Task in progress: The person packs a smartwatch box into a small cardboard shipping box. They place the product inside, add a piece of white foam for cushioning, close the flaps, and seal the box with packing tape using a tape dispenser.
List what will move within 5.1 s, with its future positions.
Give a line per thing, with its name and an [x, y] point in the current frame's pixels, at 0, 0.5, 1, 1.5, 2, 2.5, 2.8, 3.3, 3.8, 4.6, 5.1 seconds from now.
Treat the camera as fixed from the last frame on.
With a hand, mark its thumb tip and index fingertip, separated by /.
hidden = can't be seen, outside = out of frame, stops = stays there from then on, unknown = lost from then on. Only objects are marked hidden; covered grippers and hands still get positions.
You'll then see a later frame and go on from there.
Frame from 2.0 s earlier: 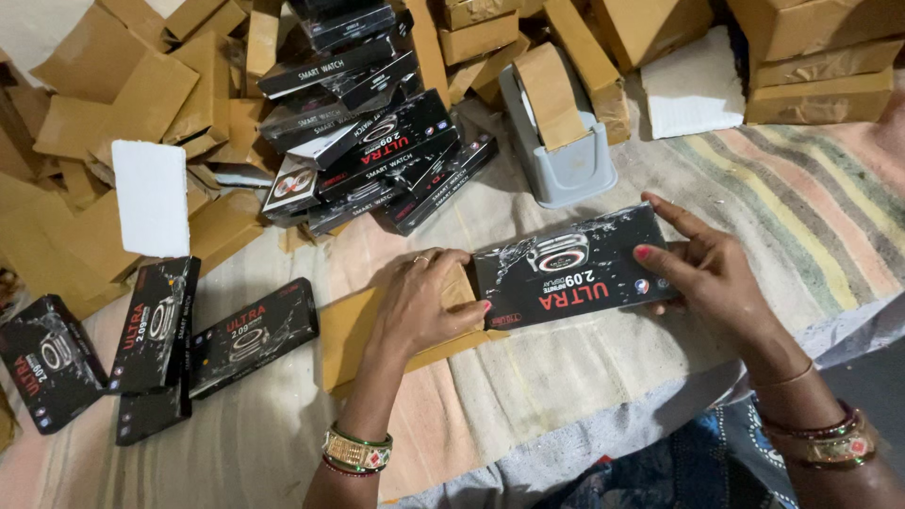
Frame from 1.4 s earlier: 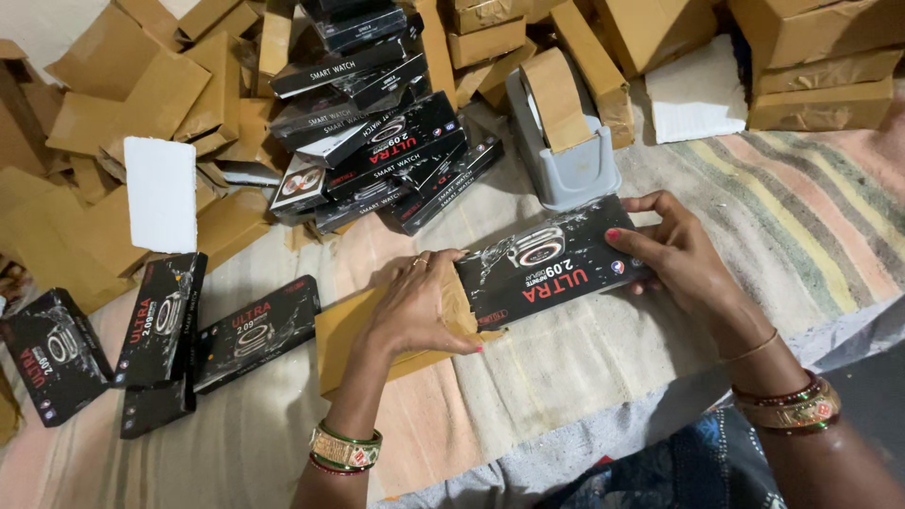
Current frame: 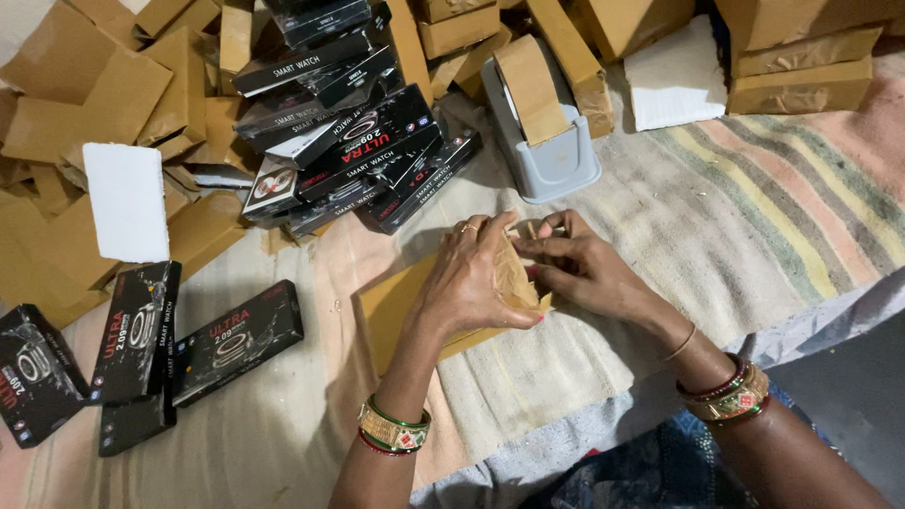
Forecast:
piece of brown packing tape: hidden hidden hidden hidden hidden hidden hidden [554, 158] [567, 159] [568, 152] [591, 193]
left hand: [534, 321]/[508, 211] [546, 304]/[517, 244] [527, 331]/[481, 226] [530, 331]/[486, 227] [530, 332]/[488, 226] [521, 155]/[533, 62] [501, 138]/[540, 64] [542, 176]/[557, 87] [541, 175]/[552, 98] [544, 184]/[551, 104] [519, 239]/[513, 201]
right hand: [538, 274]/[519, 249] [552, 249]/[557, 217] [537, 265]/[541, 244] [537, 273]/[532, 268] [542, 286]/[529, 283] [552, 125]/[573, 107] [542, 112]/[560, 114] [561, 160]/[565, 171] [576, 183]/[580, 182] [574, 160]/[590, 165] [613, 203]/[606, 214]

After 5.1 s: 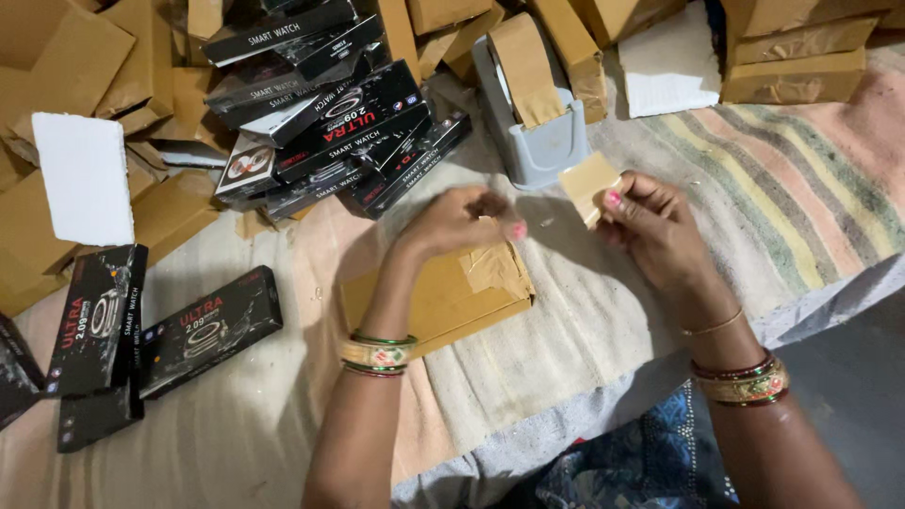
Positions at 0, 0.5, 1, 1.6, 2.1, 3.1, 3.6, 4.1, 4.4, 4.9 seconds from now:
flat brown cardboard shipping box: [438, 297] [436, 303] [434, 317] [425, 320] [422, 323] [418, 312] [408, 320] [406, 306] [416, 265] [420, 266]
piece of brown packing tape: [591, 187] [551, 249] [501, 291] [494, 291] [502, 271] hidden hidden hidden hidden hidden
left hand: [514, 232]/[507, 193] [475, 280]/[493, 226] [494, 312]/[511, 247] [487, 282]/[487, 249] [476, 271]/[479, 237] [440, 323]/[396, 262] [395, 343]/[350, 296] [378, 342]/[295, 326] [315, 338]/[289, 320] [421, 293]/[405, 264]
right hand: [613, 197]/[605, 208] [566, 240]/[572, 260] [510, 305]/[503, 279] [520, 288]/[509, 256] [520, 278]/[523, 252] [483, 304]/[477, 256] [449, 315]/[429, 264] [470, 290]/[477, 212] [532, 192]/[505, 184] [436, 291]/[422, 246]

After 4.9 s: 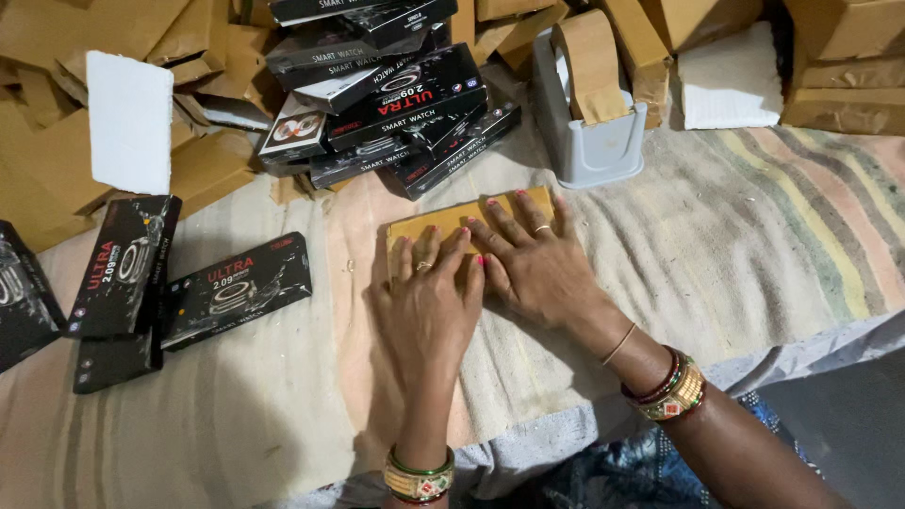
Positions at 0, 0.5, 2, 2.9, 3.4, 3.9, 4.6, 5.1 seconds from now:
black Ultra smartwatch box with white back: [235, 290] [235, 290] [235, 290] [266, 268] [448, 276] [478, 253] [525, 238] [525, 228]
left hand: [477, 264]/[462, 234] [445, 263]/[410, 243] [400, 268]/[380, 245] [294, 266]/[307, 272] [495, 345]/[496, 326] [466, 259]/[415, 231] [473, 246]/[462, 225] [488, 246]/[475, 220]
right hand: [491, 265]/[479, 219] [528, 300]/[536, 194] [720, 44]/[734, 38] [489, 238]/[486, 225] [470, 330]/[470, 244] [517, 273]/[487, 236] [569, 231]/[538, 220] [548, 221]/[527, 200]

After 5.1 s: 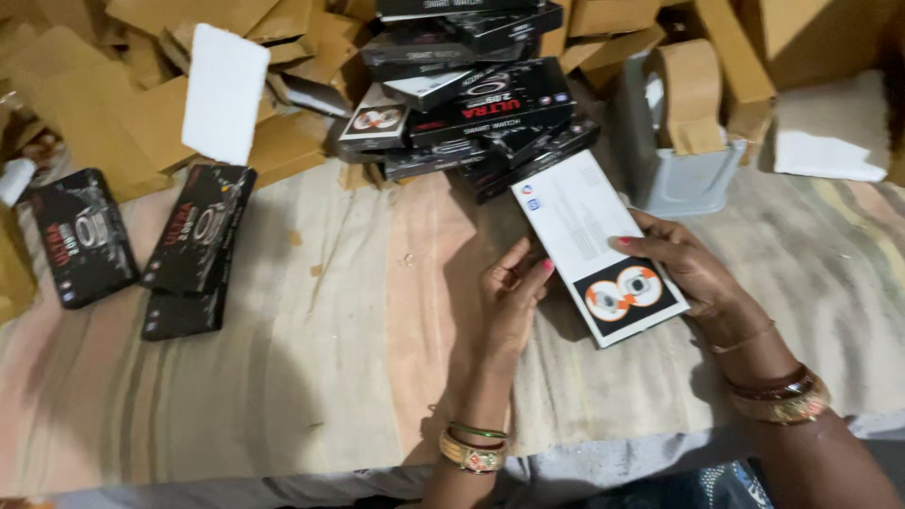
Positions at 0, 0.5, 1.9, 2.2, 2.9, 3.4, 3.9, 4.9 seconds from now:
black Ultra smartwatch box with white back: [598, 249] [611, 174] [563, 252] [568, 261] [528, 279] [518, 281] [539, 274] [576, 250]
left hand: [551, 260]/[540, 231] [538, 228]/[544, 218] [513, 232]/[502, 228] [485, 230]/[497, 225] [507, 271]/[491, 214] [498, 267]/[492, 241] [473, 245]/[471, 225] [481, 232]/[491, 233]
right hand: [620, 244]/[598, 218] [623, 212]/[630, 179] [652, 260]/[575, 244] [654, 269]/[580, 251] [550, 364]/[526, 271] [527, 355]/[503, 297] [584, 332]/[542, 293] [652, 234]/[622, 249]

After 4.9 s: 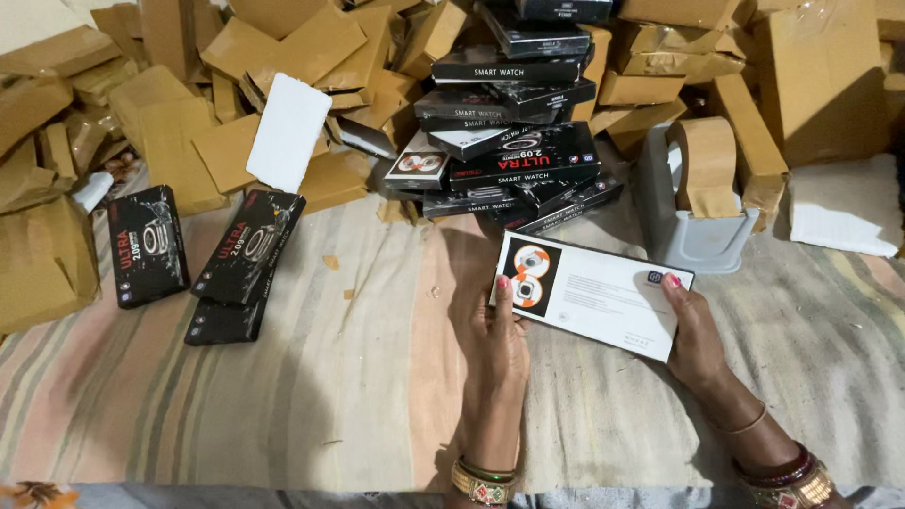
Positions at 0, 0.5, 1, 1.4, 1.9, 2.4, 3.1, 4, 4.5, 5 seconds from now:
black Ultra smartwatch box with white back: [591, 294] [595, 288] [535, 291] [543, 289] [608, 278] [578, 289] [553, 289] [549, 279] [573, 285] [569, 277]
left hand: [504, 272]/[513, 274] [508, 280]/[510, 263] [538, 292]/[515, 259] [544, 295]/[522, 262] [538, 277]/[512, 263] [533, 284]/[504, 266] [543, 285]/[531, 263] [540, 272]/[533, 266] [540, 268]/[541, 271] [566, 303]/[548, 283]
right hand: [664, 288]/[635, 300] [669, 281]/[644, 284] [569, 360]/[570, 286] [581, 359]/[577, 290] [673, 286]/[645, 292] [622, 304]/[621, 293] [597, 339]/[583, 303] [561, 353]/[571, 276] [659, 288]/[572, 293] [636, 280]/[598, 306]

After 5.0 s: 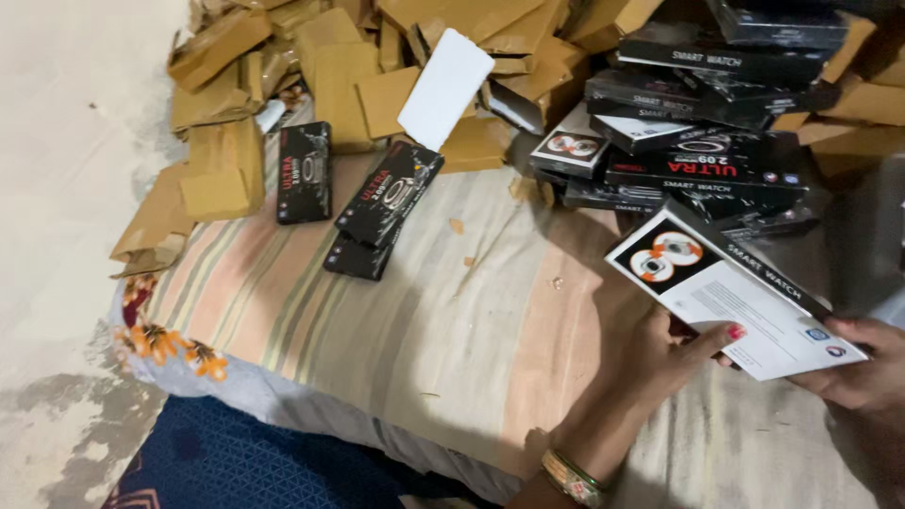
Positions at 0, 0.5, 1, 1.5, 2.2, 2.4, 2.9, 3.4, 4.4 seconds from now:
black Ultra smartwatch box with white back: [735, 294] [723, 268] [697, 299] [751, 245] outside outside [768, 300] outside outside
small yellow-brown cardboard box with open flaps: [223, 170] [223, 170] [238, 166] [437, 221] [795, 428] [767, 418] [771, 435] [730, 418] outside
left hand: [733, 332]/[712, 300] [318, 213]/[308, 218] [247, 192]/[251, 204] [386, 283]/[387, 287] [761, 433]/[759, 415] [712, 433]/[676, 348] [681, 434]/[679, 374] [700, 351]/[650, 333] [701, 467]/[658, 465]
right hand: [830, 319]/[757, 332] [733, 334]/[705, 273] [690, 342]/[685, 261] [773, 329]/[772, 245] outside outside [810, 425]/[713, 330] outside outside

